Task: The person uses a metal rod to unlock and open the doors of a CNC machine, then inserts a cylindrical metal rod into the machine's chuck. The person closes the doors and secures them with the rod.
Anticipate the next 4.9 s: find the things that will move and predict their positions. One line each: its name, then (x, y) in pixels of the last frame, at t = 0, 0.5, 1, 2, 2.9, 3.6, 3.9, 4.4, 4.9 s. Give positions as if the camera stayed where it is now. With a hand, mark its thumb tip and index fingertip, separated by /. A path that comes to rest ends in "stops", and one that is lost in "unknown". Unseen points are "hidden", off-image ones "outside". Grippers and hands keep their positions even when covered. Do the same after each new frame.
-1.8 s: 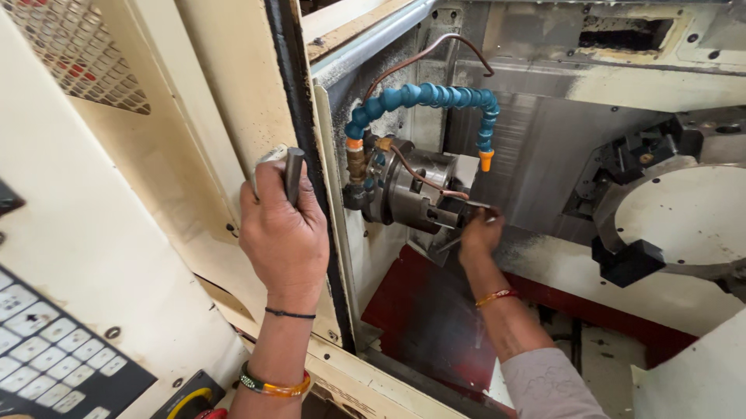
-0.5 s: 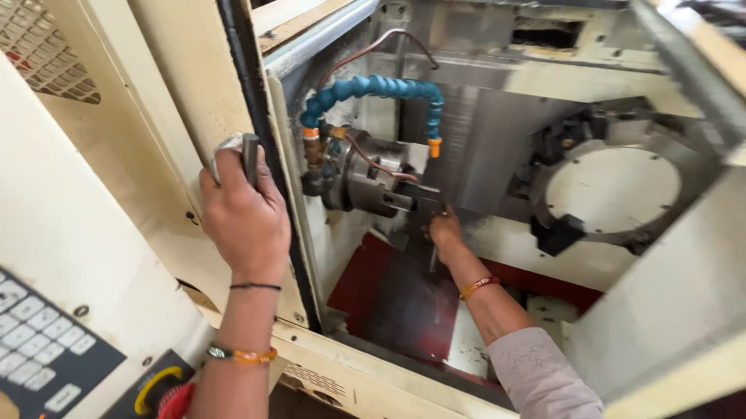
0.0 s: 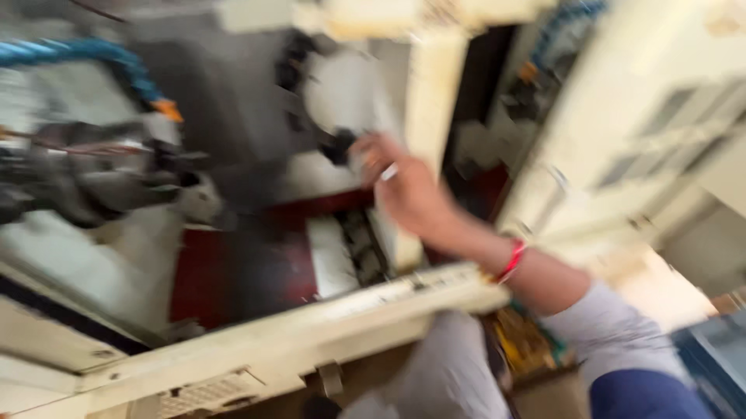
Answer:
cream sliding door with short handle: (641, 116) (653, 144) (660, 125) (744, 44) outside outside outside outside outside
dark plain steel rod: (152, 301) (307, 338) (395, 359) (467, 131) (466, 112) (476, 110) (481, 110) (488, 109) (485, 103)
steel rod with machined tip: hidden hidden hidden (499, 106) (496, 105) (591, 100) (634, 157) (649, 160) (669, 159)
steel rod with machined tip: (387, 173) (532, 151) (573, 158) (604, 177) (617, 175) (633, 155) (637, 155) (643, 154) (666, 152)
right hand: (391, 179)/(358, 150) (536, 140)/(532, 121) (561, 132)/(550, 132) (592, 151)/(587, 144) (606, 148)/(600, 139) (579, 153)/(615, 127) (612, 148)/(625, 133) (632, 133)/(632, 141) (653, 130)/(653, 138)

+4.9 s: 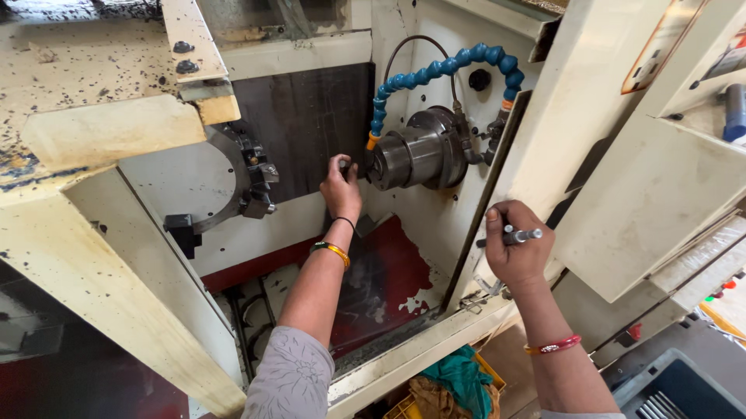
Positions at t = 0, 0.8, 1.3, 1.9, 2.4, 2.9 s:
dark plain steel rod: (347, 169) (346, 170) (347, 177) (359, 174) stops
steel rod with machined tip: (511, 239) (539, 229) (539, 229) (543, 227) (551, 228) (553, 230)
steel rod with machined tip: (508, 229) (537, 220) (538, 220) (541, 219) (551, 220) (554, 221)
left hand: (354, 163)/(346, 157) (329, 163)/(318, 159) (332, 175)/(322, 170) (349, 175)/(343, 165) (368, 202)/(352, 169) (367, 204)/(353, 171)
right hand: (492, 207)/(495, 213) (521, 198)/(523, 207) (523, 199)/(524, 207) (527, 197)/(528, 206) (532, 198)/(535, 207) (535, 199)/(537, 208)

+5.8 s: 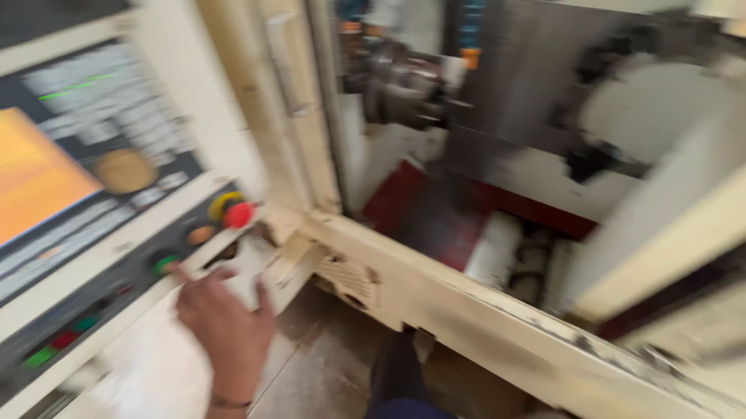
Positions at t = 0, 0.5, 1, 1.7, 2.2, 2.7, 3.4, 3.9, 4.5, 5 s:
cream sliding door with long handle: (280, 99) (280, 99) (280, 99) (256, 87) (316, 78) (419, 101) (611, 157) (700, 288) stops
cream sliding door with short handle: (705, 326) (705, 326) (705, 326) outside outside outside outside stops
steel rod with machined tip: hidden outside outside (683, 347) (676, 352) (675, 360) outside outside outside outside
left hand: (260, 282)/(227, 272) (236, 287)/(200, 285) unknown

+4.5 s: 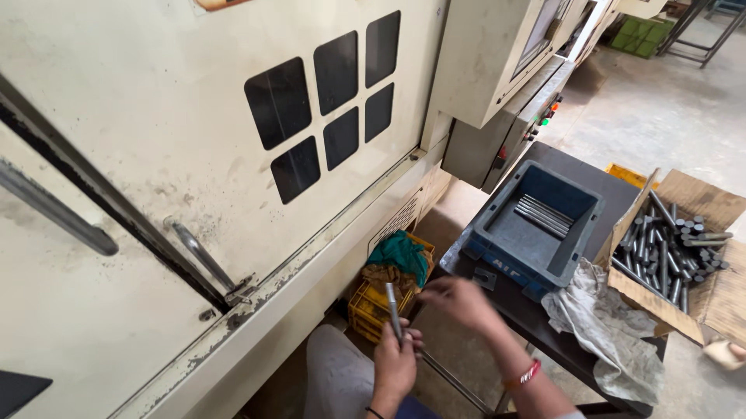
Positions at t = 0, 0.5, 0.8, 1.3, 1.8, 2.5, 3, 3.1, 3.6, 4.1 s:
steel rod with machined tip: (395, 317) (373, 316) (337, 325) (292, 347) (226, 413) outside (288, 402) (317, 379) (329, 364) (332, 369)
small flat metal snap gauge: (484, 278) (484, 278) (481, 279) (482, 283) (484, 279) (487, 274) (374, 341) (361, 347) (359, 342) (359, 351)
left hand: (408, 334)/(407, 326) (390, 327)/(389, 322) (358, 332)/(357, 327) (314, 351)/(312, 345) (249, 408)/(246, 404) (236, 418)/(232, 415) (288, 393)/(299, 391) (317, 380)/(320, 376) (343, 360)/(334, 358) (346, 366)/(341, 365)
right hand: (426, 298)/(431, 290) (479, 288)/(492, 274) (476, 289)/(492, 273) (476, 291)/(494, 278) (479, 287)/(497, 281) (482, 283)/(503, 274) (388, 322)/(381, 332) (372, 321)/(370, 343) (364, 312)/(366, 339) (364, 318)/(366, 346)

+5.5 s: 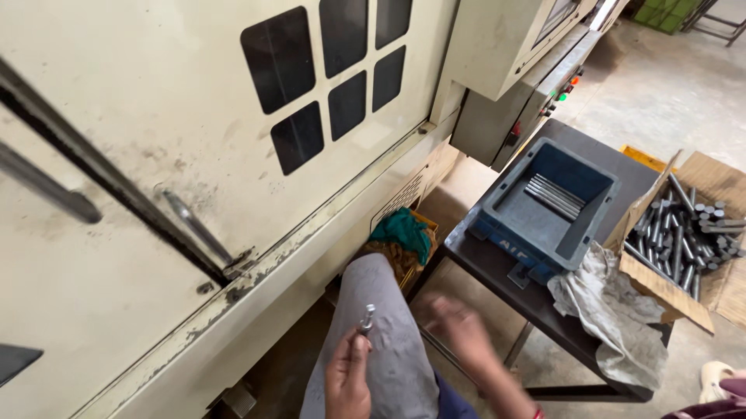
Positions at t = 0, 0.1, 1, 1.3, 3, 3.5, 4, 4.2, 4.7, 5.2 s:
steel rod with machined tip: (364, 328) (373, 331) (544, 195) (547, 201) stops
plain gray steel rod: hidden hidden hidden hidden hidden hidden hidden (438, 120) (249, 249) (176, 236)
plain gray steel rod: hidden hidden hidden hidden hidden hidden hidden (447, 129) (269, 252) (200, 233)
left hand: (360, 339)/(370, 331) (372, 343)/(372, 326) (338, 357)/(333, 351) (340, 355)/(335, 352) (332, 335)/(328, 330) (292, 336)/(291, 331) (284, 338)/(284, 331) (271, 326)/(272, 320) (237, 264)/(248, 229) (190, 257)/(207, 231)
right hand: (440, 305)/(429, 301) (400, 330)/(390, 314) (539, 198)/(541, 188) (545, 208)/(551, 196) unknown

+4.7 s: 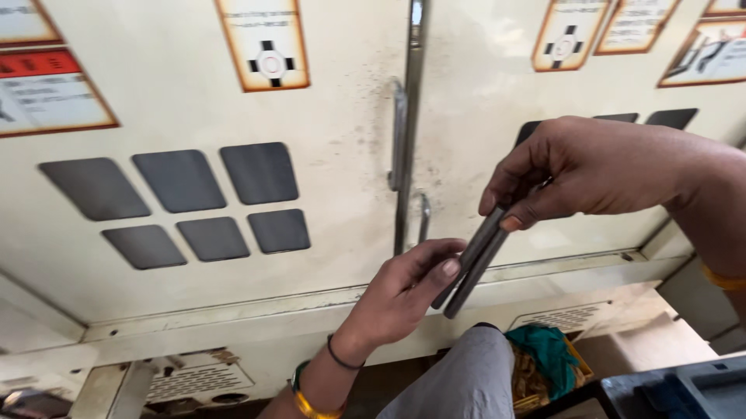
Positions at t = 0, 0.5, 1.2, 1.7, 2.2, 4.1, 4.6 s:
cream sliding door with long handle: (221, 140) (221, 140) (221, 140) (221, 140) (221, 140) (221, 140) (228, 122)
plain gray steel rod: (466, 258) (421, 230) (344, 180) (386, 274) hidden hidden hidden
plain gray steel rod: (478, 268) (434, 235) (512, 170) (439, 274) (477, 357) hidden hidden
left hand: (453, 264)/(463, 249) (427, 244)/(439, 236) (357, 163)/(358, 164) (395, 238)/(401, 262) (430, 264)/(396, 213) (461, 155)/(426, 102) (487, 100)/(428, 116)
right hand: (499, 229)/(489, 217) (422, 218)/(413, 220) (507, 132)/(504, 145) (425, 235)/(421, 243) (464, 342)/(452, 335) (641, 352)/(689, 320) (396, 196)/(411, 202)

